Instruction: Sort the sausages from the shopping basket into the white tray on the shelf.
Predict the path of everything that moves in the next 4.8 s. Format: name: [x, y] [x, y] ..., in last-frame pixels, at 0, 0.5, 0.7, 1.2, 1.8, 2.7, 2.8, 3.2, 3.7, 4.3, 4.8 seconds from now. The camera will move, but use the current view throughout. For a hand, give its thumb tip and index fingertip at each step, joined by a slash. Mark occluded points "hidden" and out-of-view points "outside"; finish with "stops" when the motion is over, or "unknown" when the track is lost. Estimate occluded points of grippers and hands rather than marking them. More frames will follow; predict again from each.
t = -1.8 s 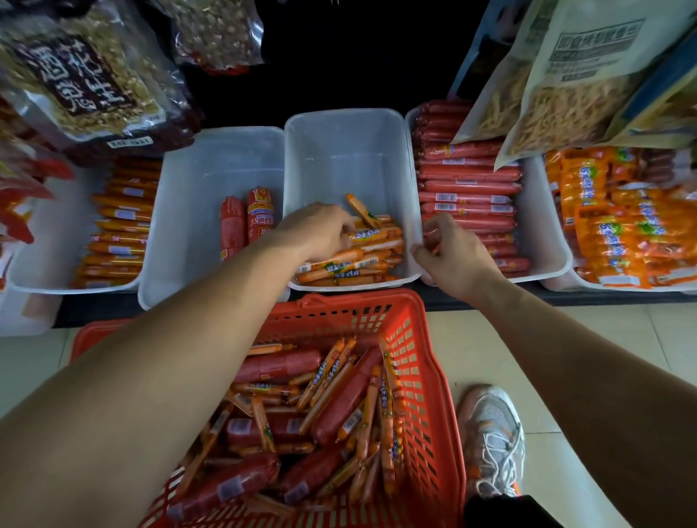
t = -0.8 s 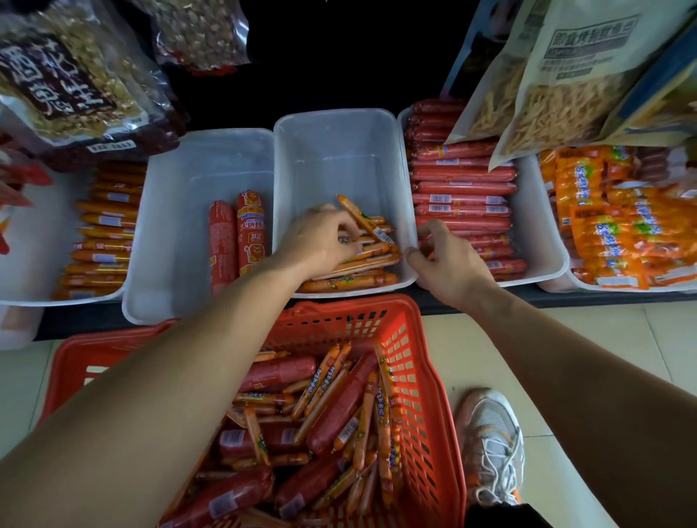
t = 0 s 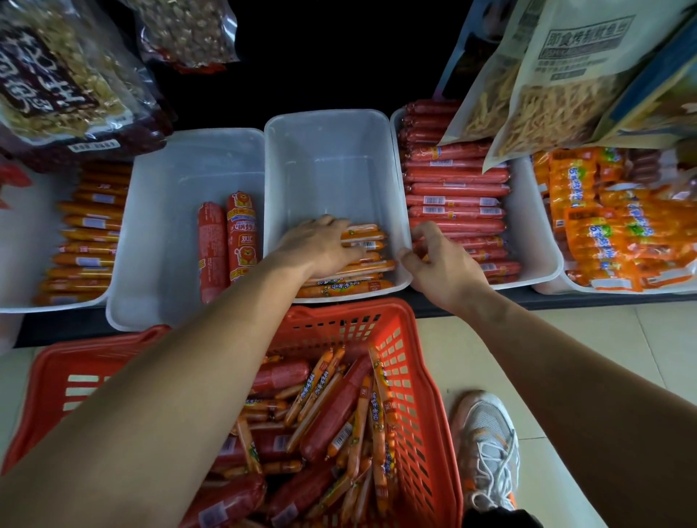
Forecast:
bunch of thin orange sausages: [354, 248] [328, 244] stops
bunch of thin orange sausages: hidden hidden hidden hidden [185, 423] [223, 426] [236, 419] [238, 418] [242, 414] [158, 403] [139, 361]
bunch of thin orange sausages: [316, 386] [316, 386] [316, 386] [316, 386] [316, 386] [307, 401] [309, 401] [306, 408] [309, 415] [313, 352] [350, 253]
left hand: [367, 246]/[348, 215] [279, 271]/[274, 237] [191, 356]/[194, 337] [200, 488]/[193, 452] [195, 478]/[185, 448] [211, 435]/[214, 414] [223, 423]/[228, 402] [221, 428]/[233, 404] [234, 424]/[233, 409] [139, 452]/[142, 402] [128, 405]/[108, 384]
right hand: [402, 247]/[410, 237] [378, 249]/[384, 216] [320, 300]/[321, 252] [286, 461]/[289, 418] [229, 429]/[243, 415] [309, 413]/[308, 371] [305, 418]/[308, 373] [300, 431]/[317, 401] [308, 434]/[317, 410] [328, 405]/[324, 371] [356, 284]/[360, 248]

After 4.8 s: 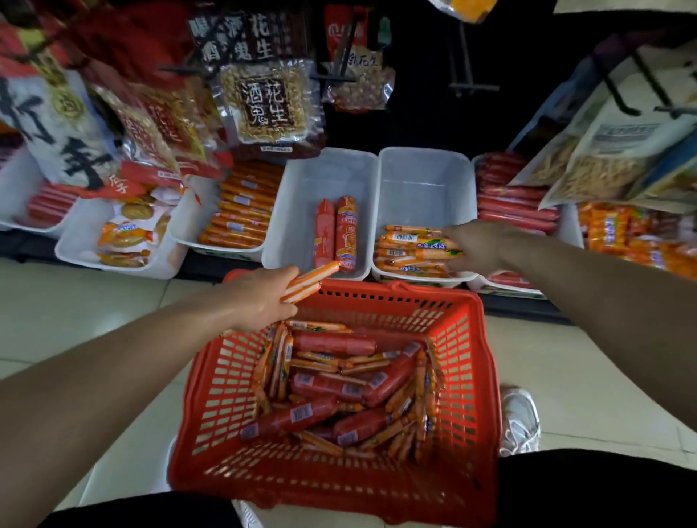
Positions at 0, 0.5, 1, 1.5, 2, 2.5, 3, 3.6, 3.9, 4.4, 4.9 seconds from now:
thick red sausage: [289, 419] [289, 419] [289, 419] [289, 419] [289, 419] [289, 419] [289, 419] [299, 415] [303, 408] [273, 341] [249, 252]
thick red sausage: [392, 375] [392, 375] [392, 375] [392, 375] [392, 375] [392, 375] [392, 375] [390, 382] [378, 373] [379, 322] [358, 227]
bunch of thin orange sausages: [306, 284] [338, 255] [429, 238] [425, 248] [421, 241] [416, 237] stops
bunch of thin orange sausages: [428, 251] [422, 244] [417, 198] stops
left hand: [298, 308]/[291, 292] [334, 274]/[333, 259] [422, 245]/[430, 226] [421, 259]/[417, 253] [411, 247]/[420, 232] [408, 253]/[405, 241] [295, 369]/[293, 364] [304, 435]/[296, 398] [301, 429]/[288, 388] [256, 374]/[242, 340] [245, 278]/[233, 262]
right hand: [444, 266]/[447, 244] [449, 254]/[439, 242] [473, 265]/[469, 248] [471, 265]/[464, 251] [466, 265]/[463, 251] [460, 264]/[454, 249] [378, 366]/[368, 341] [393, 393]/[377, 365] [379, 389]/[376, 356] [371, 351]/[386, 309] [348, 250]/[364, 226]

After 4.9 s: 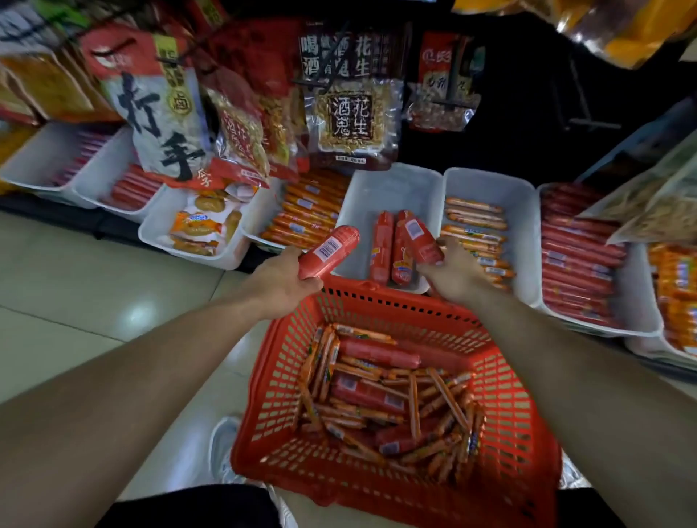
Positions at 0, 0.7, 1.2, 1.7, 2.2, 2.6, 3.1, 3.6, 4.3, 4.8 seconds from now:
thick red sausage: [325, 255] [357, 222] [384, 241] stops
thick red sausage: [421, 242] [392, 262] stops
bunch of thin orange sausages: hidden hidden hidden hidden hidden hidden [443, 454] [440, 455] [424, 436] [416, 395]
left hand: [323, 279]/[310, 262] [364, 237]/[346, 230] [364, 264]/[354, 254] [357, 394]/[349, 376] [362, 401]/[353, 374] [345, 382]/[322, 343] [390, 433]/[380, 397] [378, 449]/[368, 405] [353, 449]/[355, 403] [355, 459]/[357, 403]
right hand: [418, 263]/[433, 242] [429, 277]/[432, 262] [441, 296]/[441, 277] [447, 379]/[452, 355] [412, 384]/[426, 349] [417, 411]/[437, 377] [455, 475]/[444, 413] [462, 451]/[441, 418] [432, 448]/[441, 434] [427, 414]/[419, 394]

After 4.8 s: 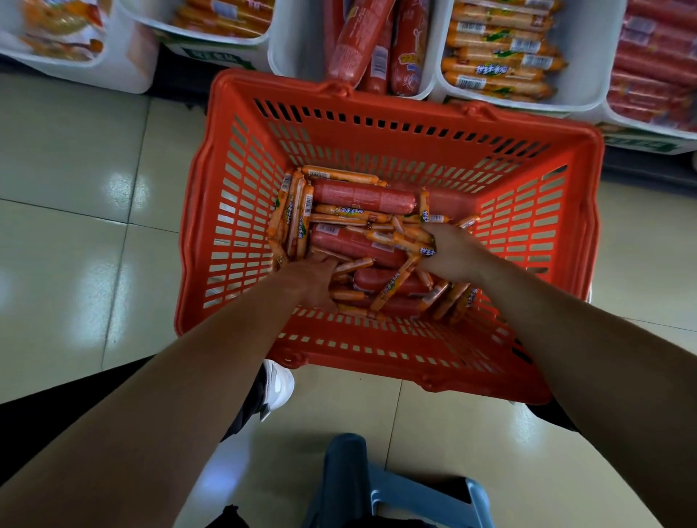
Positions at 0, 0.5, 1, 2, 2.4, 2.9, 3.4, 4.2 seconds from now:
bunch of thin orange sausages: [343, 279] [343, 281] [338, 275] [313, 243] [311, 218] [324, 152] [339, 28] [341, 9]
bunch of thin orange sausages: [407, 245] [399, 247] [400, 250] [388, 252] [407, 242] [515, 145] outside [521, 35]
left hand: [338, 313]/[341, 258] [344, 307]/[340, 265] [336, 296]/[337, 254] [336, 251]/[320, 242] [333, 242]/[314, 220] [339, 185]/[323, 140] [346, 82]/[336, 27] [354, 52]/[343, 8]
right hand: [419, 265]/[411, 244] [400, 285]/[398, 235] [416, 297]/[404, 235] [383, 261]/[405, 253] [392, 251]/[414, 250] [479, 140]/[516, 151] outside [511, 51]/[522, 14]

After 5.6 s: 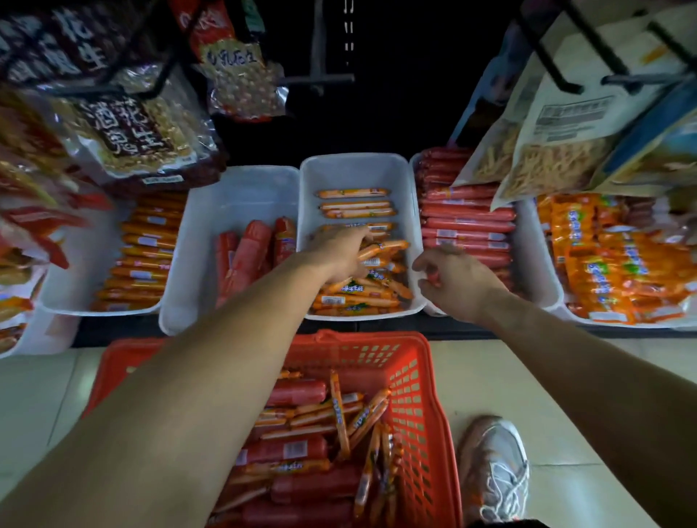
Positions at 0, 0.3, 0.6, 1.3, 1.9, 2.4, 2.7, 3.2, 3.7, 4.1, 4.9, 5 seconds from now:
thick red sausage: [280, 450] [280, 450] [280, 450] [280, 450] [280, 450] [280, 450] [280, 450] [280, 450] [280, 450] [275, 457] [103, 400] [105, 380]
thick red sausage: [316, 486] [316, 486] [316, 486] [316, 486] [316, 486] [316, 486] [316, 486] [316, 486] [316, 486] [313, 492] [247, 329] [247, 299]
bunch of thin orange sausages: [368, 255] [366, 251] [369, 247] [368, 245] [370, 248] [369, 254] [368, 250] [355, 259] stops
left hand: [369, 278]/[373, 241] [345, 298]/[356, 232] [356, 287]/[359, 223] [372, 275]/[360, 224] [367, 276]/[358, 230] [368, 250]/[361, 225] [360, 272]/[355, 234] [233, 491]/[231, 450] [267, 477]/[256, 436] [261, 489]/[255, 453] [94, 452]/[87, 438] [101, 427]/[93, 419]
right hand: [422, 281]/[415, 269] [416, 290]/[413, 264] [416, 289]/[413, 263] [414, 286]/[408, 265] [414, 290]/[408, 268] [410, 291]/[407, 262] [408, 300]/[407, 264] [336, 455]/[343, 405] [334, 503]/[335, 459] [333, 512]/[335, 470] [219, 374]/[255, 359] [222, 323]/[247, 344]

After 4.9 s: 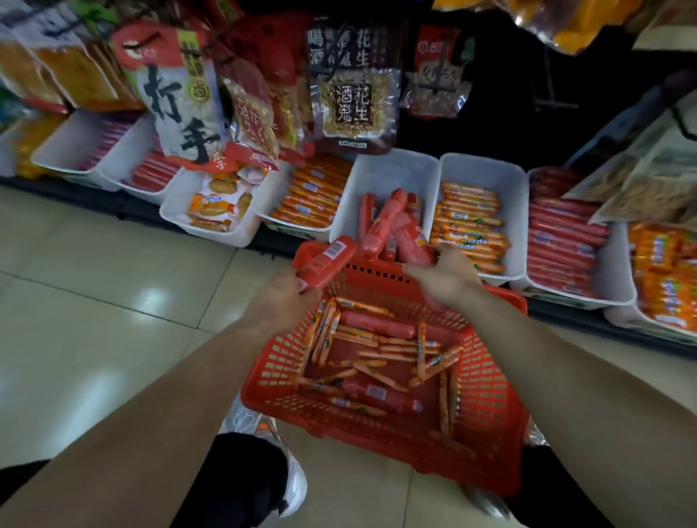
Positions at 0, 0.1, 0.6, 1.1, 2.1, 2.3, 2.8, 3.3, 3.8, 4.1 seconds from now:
thick red sausage: [325, 265] [324, 255] [370, 200] [358, 216] [358, 216] [358, 216] hidden hidden hidden hidden
thick red sausage: [415, 248] [413, 232] [401, 227] stops
thick red sausage: [378, 324] [378, 324] [378, 324] [378, 324] [423, 337] [418, 307] [424, 211] [420, 222] stops
thick red sausage: [382, 396] [382, 396] [382, 396] [382, 396] [381, 392] [358, 347] [347, 212] [361, 219] stops
bunch of thin orange sausages: [320, 332] [320, 332] [320, 332] [320, 332] [320, 332] [320, 332] [320, 332] [320, 332] [320, 332] [339, 316]
bunch of thin orange sausages: [431, 359] [431, 359] [431, 359] [431, 359] [431, 359] [431, 359] [431, 359] [431, 359] [431, 359] [412, 332]
left hand: [321, 290]/[306, 285] [322, 279]/[307, 278] [371, 217]/[356, 212] [358, 359]/[355, 339] [369, 400]/[373, 368] [347, 366]/[343, 331] [350, 235]/[334, 230] [357, 248]/[354, 239] [351, 365]/[320, 325] [345, 342]/[319, 316]
right hand: [404, 265]/[420, 266] [402, 240]/[412, 258] [421, 264]/[425, 256] [403, 350]/[405, 319] [431, 361]/[440, 333] [427, 337]/[440, 306] [412, 236]/[433, 212] [417, 277]/[422, 260] [401, 373]/[444, 344] [386, 371]/[410, 329]

